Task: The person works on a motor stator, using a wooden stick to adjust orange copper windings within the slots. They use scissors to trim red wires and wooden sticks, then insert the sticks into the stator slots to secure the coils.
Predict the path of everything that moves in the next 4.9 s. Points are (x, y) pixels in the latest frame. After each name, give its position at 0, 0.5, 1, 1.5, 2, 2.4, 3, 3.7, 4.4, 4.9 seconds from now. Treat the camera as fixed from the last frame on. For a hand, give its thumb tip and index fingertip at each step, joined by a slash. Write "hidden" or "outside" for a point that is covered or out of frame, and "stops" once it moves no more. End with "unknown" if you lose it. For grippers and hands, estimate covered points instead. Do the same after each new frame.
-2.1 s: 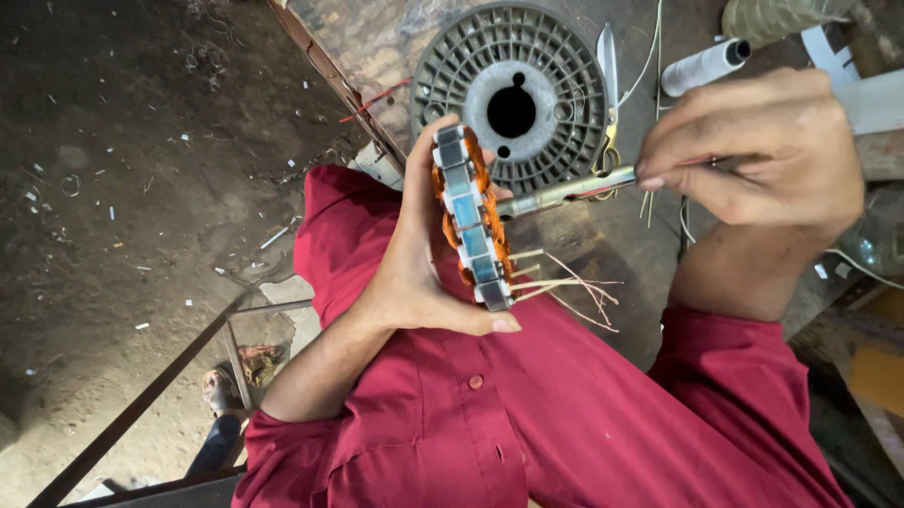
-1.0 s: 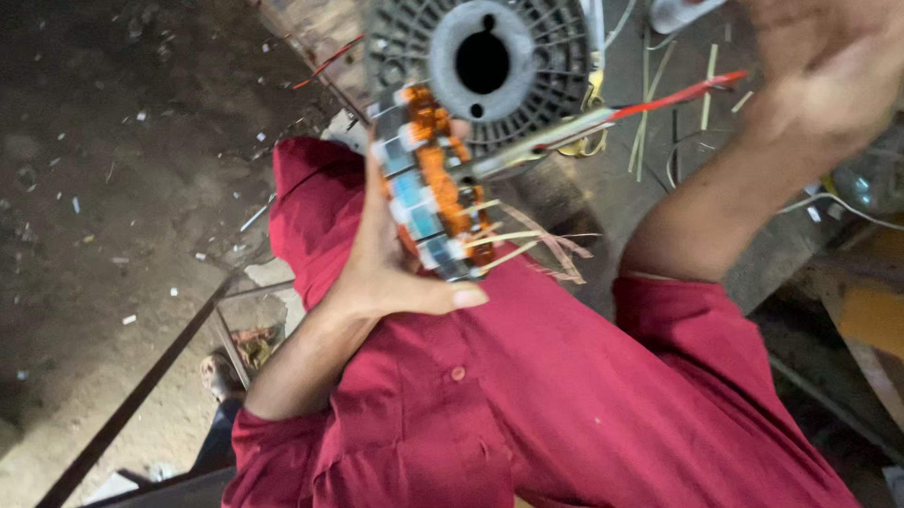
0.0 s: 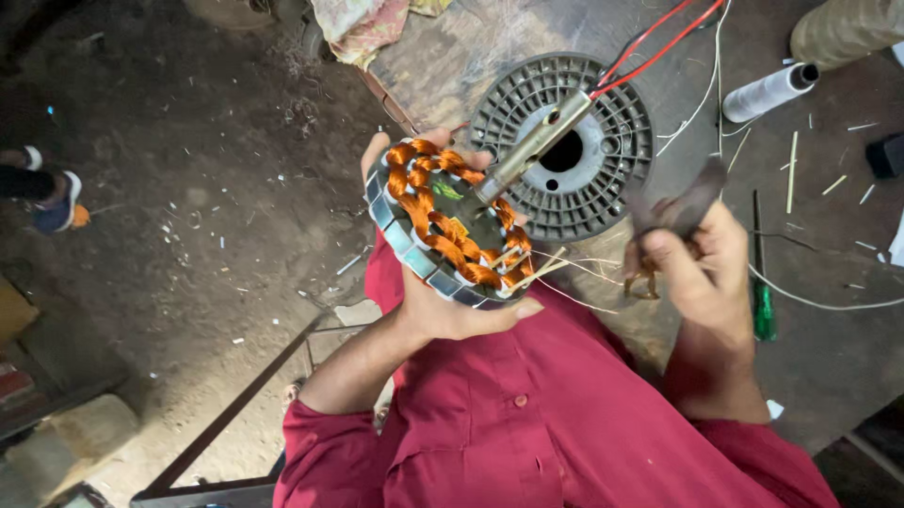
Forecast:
motor stator with copper windings and shaft: (449, 222) (468, 242) (464, 255) (478, 258) (492, 244) (523, 233) (559, 154) stops
red and black lead wires: (661, 40) (691, 61) (662, 69) (727, 122) (754, 119) (769, 153) (676, 108) (644, 107) (600, 141) (601, 127)
brass-handled scissors: (664, 233) (608, 262) (603, 262) (601, 260) (689, 248) (657, 253) (638, 277) stops
left hand: (534, 302)/(385, 156) (552, 311)/(385, 172) (521, 268)/(381, 224) (550, 346)/(415, 166) (533, 351)/(526, 224) (543, 333)/(548, 205) (565, 208)/(541, 127) (542, 174)/(548, 157) (562, 176)/(555, 151) (557, 183)/(550, 156)
right hand: (659, 233)/(659, 232) (594, 262)/(603, 216) (580, 268)/(620, 248) (572, 267)/(605, 251) (689, 232)/(714, 217) (652, 215)/(679, 185) (580, 129)/(587, 128) (562, 130)/(571, 123) (577, 142)/(568, 117) (600, 118)/(589, 116)

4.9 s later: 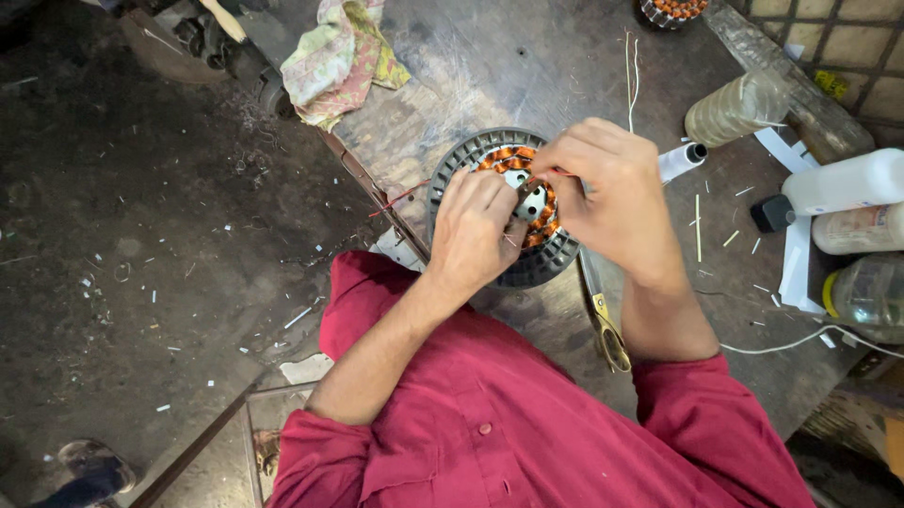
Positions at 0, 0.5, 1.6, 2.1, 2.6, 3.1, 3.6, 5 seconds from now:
red and black lead wires: (557, 174) (567, 159) (560, 165) (550, 179) (534, 190) (535, 196) (540, 197) (522, 213)
left hand: (517, 222)/(511, 198) (503, 215)/(513, 201) (511, 247)/(504, 174) (504, 255)/(488, 160) (508, 259)/(486, 166) (514, 249)/(488, 168) (519, 253)/(488, 169) (521, 224)/(520, 211)
right hand: (555, 166)/(547, 164) (557, 168)/(551, 157) (520, 225)/(521, 214) (508, 232)/(512, 226) (504, 238)/(505, 233) (506, 241)/(504, 242) (519, 238)/(513, 232) (518, 224)/(523, 215)

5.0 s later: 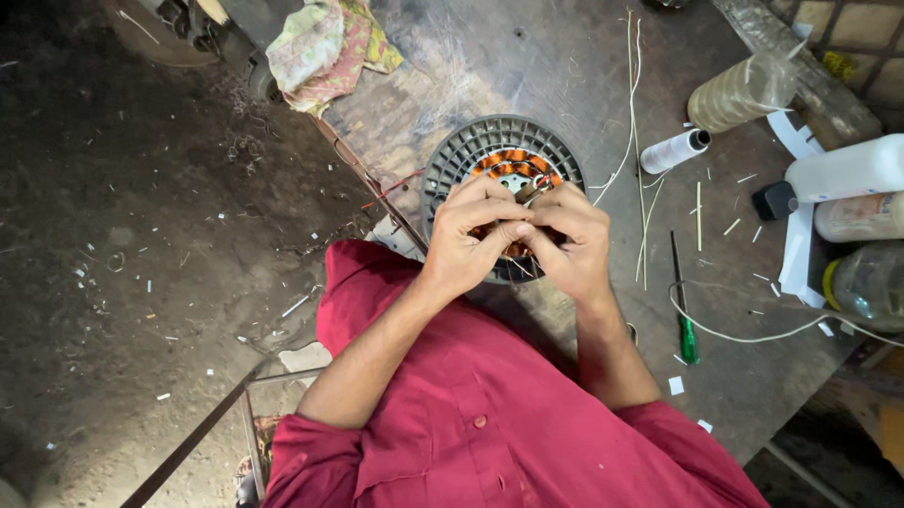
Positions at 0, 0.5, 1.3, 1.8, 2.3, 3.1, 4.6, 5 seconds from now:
red and black lead wires: (525, 214) (526, 216) (517, 225) (509, 227) (515, 234) (531, 215) (504, 216) (521, 216)
left hand: (524, 226)/(523, 213) (523, 234)/(513, 227) (521, 236)/(518, 225) (512, 254)/(506, 246) (517, 242)/(511, 234) (508, 223)/(502, 225) (472, 235)/(474, 223) (490, 231)/(494, 230)
right hand: (521, 225)/(526, 216) (544, 208)/(541, 201) (518, 236)/(525, 223) (539, 211)/(545, 209) (528, 230)/(533, 224) (551, 215)/(553, 213) stops

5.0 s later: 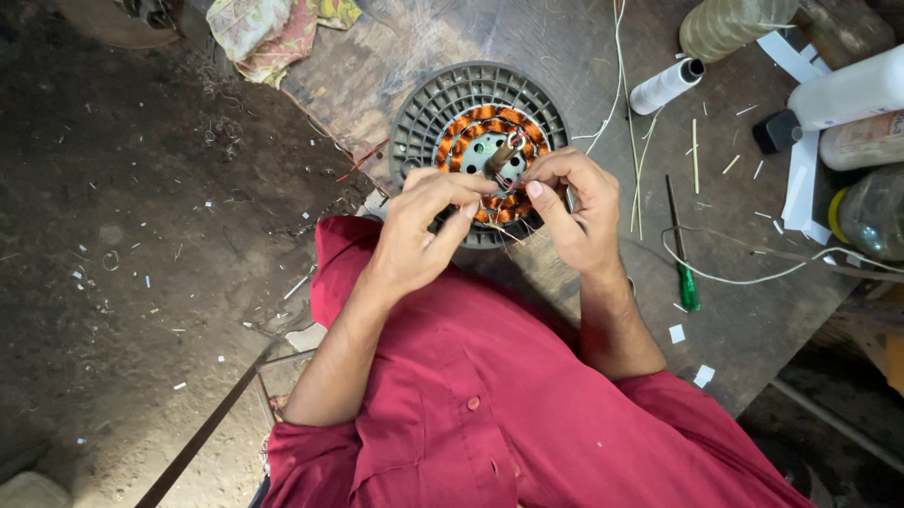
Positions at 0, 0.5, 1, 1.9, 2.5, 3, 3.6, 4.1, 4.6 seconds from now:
red and black lead wires: (506, 183) (513, 184) (510, 192) (476, 232) (474, 174) stops
brass-handled scissors: (617, 273) (617, 273) (617, 273) (617, 273) (617, 273) (617, 273) (617, 273) (597, 265) (599, 268)
long cream stick: (695, 155) (695, 155) (695, 155) (695, 155) (695, 155) (711, 165) (578, 186) (566, 187) (567, 200)
left hand: (471, 204)/(474, 203) (488, 186)/(480, 179) (487, 195)/(492, 184) (453, 285)/(449, 274) (454, 278)/(455, 268) (502, 283)/(500, 266) (567, 219)/(573, 218) (561, 217)/(561, 216) (545, 229)/(538, 222)
right hand: (535, 183)/(538, 179) (542, 182)/(545, 176) (536, 202)/(540, 201) (535, 219)/(540, 197) (777, 180)/(789, 178) (714, 199)/(725, 196) (558, 232)/(572, 218) (605, 314)/(625, 295) (629, 310)/(617, 300)

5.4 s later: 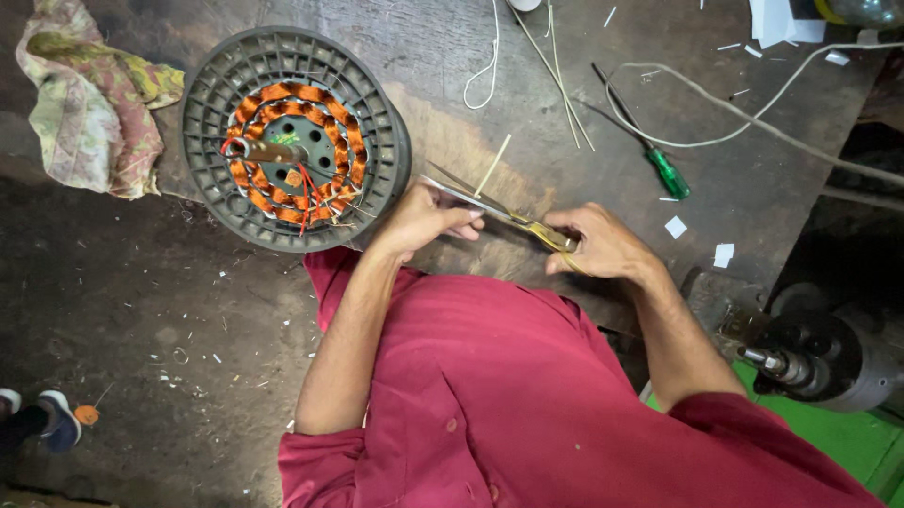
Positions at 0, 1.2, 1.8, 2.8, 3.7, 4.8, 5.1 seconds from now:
brass-handled scissors: (520, 222) (555, 202) (581, 200) (548, 209) (532, 209) (562, 107) (562, 107)
long cream stick: (492, 167) (457, 107) (468, 110) (501, 168) (487, 179) (424, 193) (426, 184)
left hand: (473, 214)/(478, 208) (460, 185)/(460, 180) (449, 125)/(451, 115) (490, 187)/(495, 180) (488, 188)/(491, 188) (423, 201)/(428, 196) (429, 192)/(433, 186)
right hand: (542, 278)/(555, 240) (577, 241)/(576, 232) (608, 242)/(609, 234) (573, 253)/(577, 244) (549, 256)/(567, 253) (452, 121)/(451, 110) (486, 123)/(475, 109)

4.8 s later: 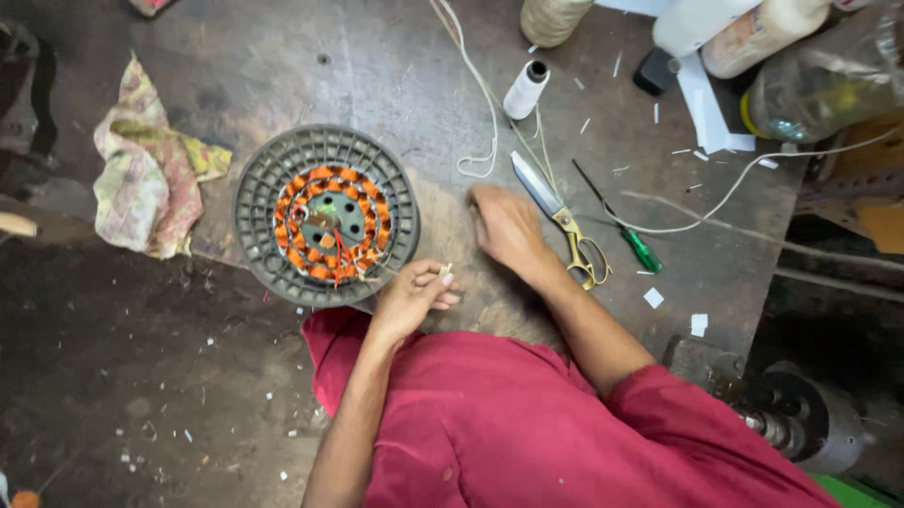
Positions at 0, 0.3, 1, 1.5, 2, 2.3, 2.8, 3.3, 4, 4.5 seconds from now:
brass-handled scissors: (565, 223) (565, 223) (565, 223) (565, 223) (565, 223) (565, 223) (565, 223) (561, 203) (508, 276) (544, 271)
long cream stick: (445, 270) (448, 261) (462, 261) (470, 248) (460, 245) (453, 244) (453, 249) (461, 255) (470, 272) (481, 260)
left hand: (445, 276)/(449, 272) (451, 268)/(454, 264) (464, 269)/(467, 263) (471, 252)/(477, 249) (459, 249)/(466, 249) (455, 248)/(463, 239) (451, 260)/(458, 248) (460, 265)/(468, 255) (472, 274)/(478, 271) (481, 264)/(487, 261)
right hand: (478, 212)/(478, 204) (507, 216)/(499, 204) (522, 247)/(513, 230) (478, 255)/(473, 241) (471, 250)/(466, 228) (466, 254)/(463, 224) (537, 236)/(534, 220) (589, 245)/(590, 225) (535, 329)/(545, 292) (548, 298)/(554, 289)

